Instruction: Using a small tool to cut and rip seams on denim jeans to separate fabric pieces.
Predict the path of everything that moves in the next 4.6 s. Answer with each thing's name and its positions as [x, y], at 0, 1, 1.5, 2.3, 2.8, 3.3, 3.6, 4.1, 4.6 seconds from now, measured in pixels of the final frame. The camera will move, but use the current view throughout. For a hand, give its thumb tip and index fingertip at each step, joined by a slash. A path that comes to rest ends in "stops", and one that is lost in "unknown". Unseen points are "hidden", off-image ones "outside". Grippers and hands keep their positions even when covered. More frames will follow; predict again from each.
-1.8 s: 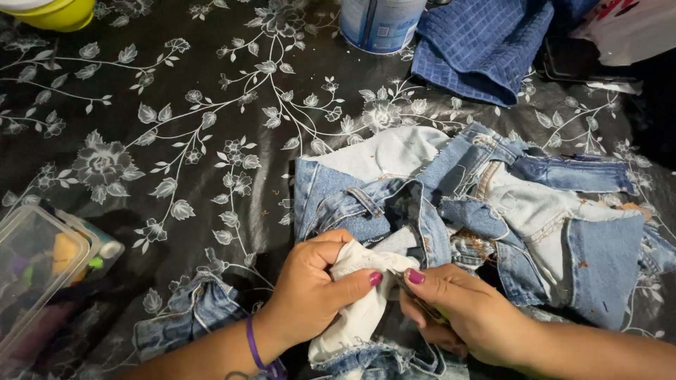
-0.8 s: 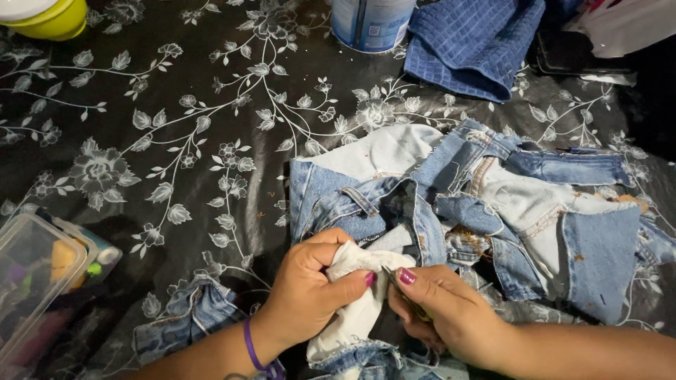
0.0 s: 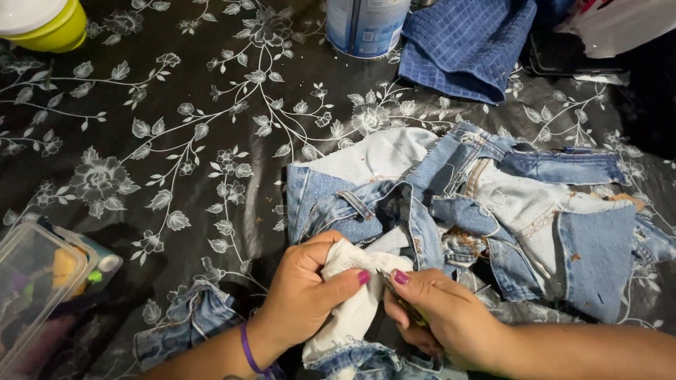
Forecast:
small yellow-handled thread snips: [402, 300] [414, 295] [403, 299] [402, 299] [402, 300] [407, 295] [405, 295] [415, 284] [416, 292]
left hand: [366, 271]/[355, 286] [366, 275]/[350, 292] [364, 267]/[367, 268] [365, 269]/[366, 273] [369, 271]/[363, 283] [365, 270]/[369, 270] [365, 269]/[369, 269] [367, 273]/[368, 271] [375, 289]/[366, 297]
right hand: [392, 276]/[404, 326] [405, 269]/[412, 316] [393, 273]/[402, 324] [392, 273]/[401, 325] [393, 273]/[402, 321] [397, 269]/[405, 322] [397, 270]/[407, 324] [413, 259]/[410, 311] [398, 293]/[387, 271]

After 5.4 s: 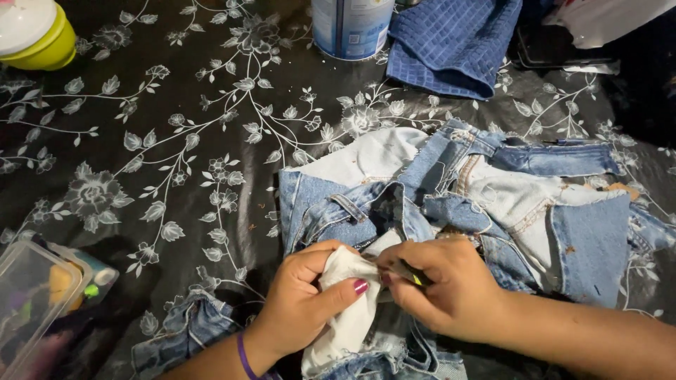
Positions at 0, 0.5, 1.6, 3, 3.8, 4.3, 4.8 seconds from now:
small yellow-handled thread snips: [410, 273] [411, 255] [397, 267] [398, 280] [405, 260] [386, 280] [388, 279]
denim jeans piece with white pocket lining: [350, 317] [349, 312] [347, 313] [335, 311] [335, 308] stops
left hand: [361, 283]/[371, 273] [361, 278]/[365, 277] [363, 278]/[341, 278] [351, 259]/[346, 279] [348, 256]/[344, 280] [349, 256]/[330, 290] [351, 259]/[320, 293]
right hand: [391, 279]/[380, 269] [395, 271]/[388, 278] [374, 285]/[373, 258] [366, 298]/[373, 271] [374, 265]/[374, 268] [376, 286]/[380, 318] [376, 284]/[384, 316]

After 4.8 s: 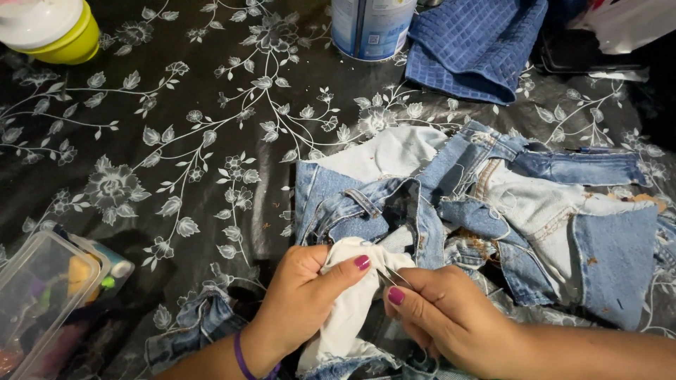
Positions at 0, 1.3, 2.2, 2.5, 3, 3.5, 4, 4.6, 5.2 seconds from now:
small yellow-handled thread snips: [404, 285] [410, 298] [410, 302] [412, 301] [423, 299] [412, 301] [414, 298] [427, 285] [397, 285]
left hand: [366, 263]/[333, 296] [372, 275]/[367, 292] [366, 265]/[354, 289] [366, 264]/[349, 292] [364, 265]/[366, 277] [365, 261]/[361, 283] [364, 260]/[368, 276] [371, 274]/[362, 293] [362, 257]/[353, 283]
right hand: [391, 290]/[398, 323] [399, 271]/[399, 312] [399, 271]/[401, 317] [401, 270]/[399, 317] [415, 269]/[413, 314] [401, 270]/[399, 317] [403, 266]/[399, 311] [419, 255]/[418, 299] [395, 296]/[402, 292]

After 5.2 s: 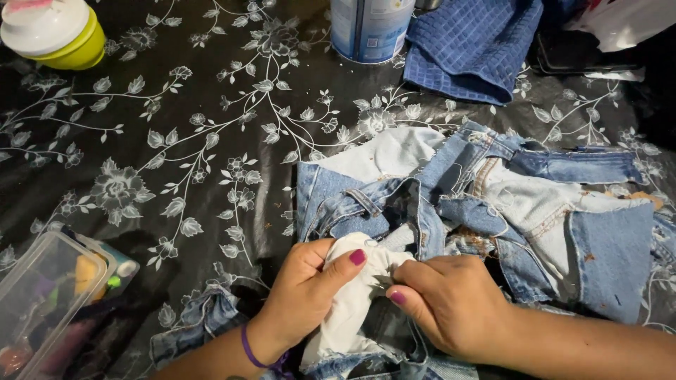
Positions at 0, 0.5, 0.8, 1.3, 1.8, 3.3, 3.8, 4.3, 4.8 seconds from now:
small yellow-handled thread snips: [397, 282] [394, 284] [393, 284] [392, 287] [395, 284] [418, 296] [408, 290] [412, 302] [416, 241]
denim jeans piece with white pocket lining: [349, 308] [347, 311] [348, 311] [348, 311] [348, 313] [351, 315] [356, 318] [353, 319] [362, 293]
left hand: [362, 255]/[354, 280] [365, 259]/[338, 285] [367, 262]/[348, 288] [369, 267]/[347, 291] [370, 269]/[336, 292] [367, 264]/[335, 292] [369, 273]/[342, 299] [372, 273]/[346, 301] [374, 279]/[353, 228]
right hand: [395, 292]/[402, 288] [388, 296]/[406, 288] [388, 296]/[405, 287] [386, 305]/[400, 289] [390, 300]/[405, 282] [395, 311]/[398, 312] [373, 305]/[380, 297] [390, 303]/[390, 302] [389, 261]/[395, 271]

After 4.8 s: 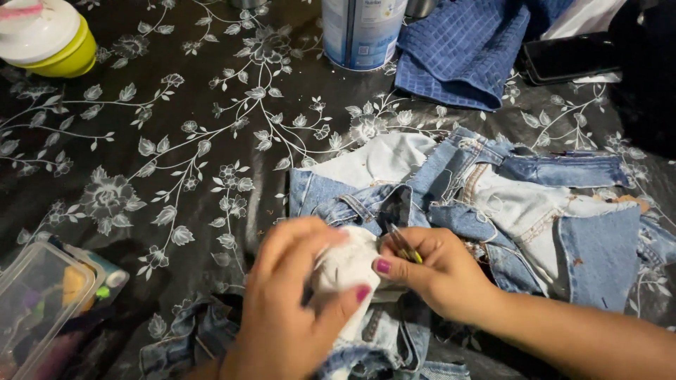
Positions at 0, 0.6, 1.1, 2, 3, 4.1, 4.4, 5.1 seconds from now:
small yellow-handled thread snips: [406, 248] [403, 231] [400, 236] [404, 237] [410, 243] [392, 252] [404, 286] [397, 305]
denim jeans piece with white pocket lining: [352, 301] [357, 282] [352, 277] [359, 276] [356, 278] stops
left hand: [364, 287]/[343, 236] [359, 282]/[352, 299] [371, 277]/[350, 268] [343, 265]/[337, 276] [340, 263]/[340, 277] [343, 271]/[344, 281] [340, 264]/[341, 273] [343, 264]/[344, 273]
right hand: [379, 268]/[386, 278] [375, 249]/[392, 264] [376, 257]/[377, 268] [379, 254]/[386, 260] [377, 266]/[385, 271] [367, 266]/[373, 276] [396, 257]/[377, 302] [379, 277]/[385, 320]

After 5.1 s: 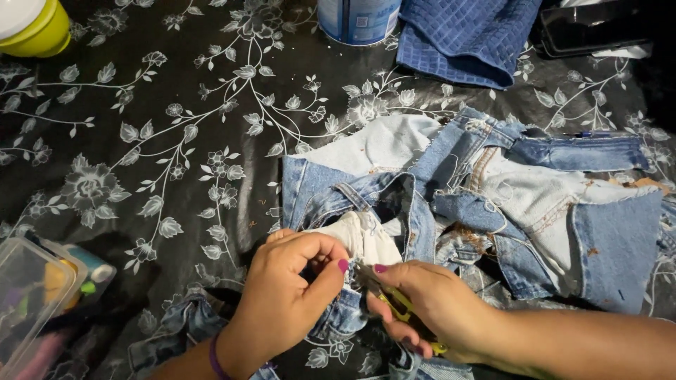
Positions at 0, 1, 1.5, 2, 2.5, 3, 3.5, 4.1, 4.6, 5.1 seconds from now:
small yellow-handled thread snips: [398, 303] [394, 300] [393, 295] [394, 294] [394, 293] [390, 298] [389, 301] [389, 301] [388, 295] [393, 283]
right hand: [380, 272]/[386, 319] [376, 261]/[386, 310] [378, 265]/[390, 311] [379, 263]/[384, 308] [380, 260]/[386, 313] [376, 261]/[376, 311] [377, 266]/[376, 312] [379, 263]/[380, 311] [376, 263]/[376, 312] [386, 247]/[380, 299]

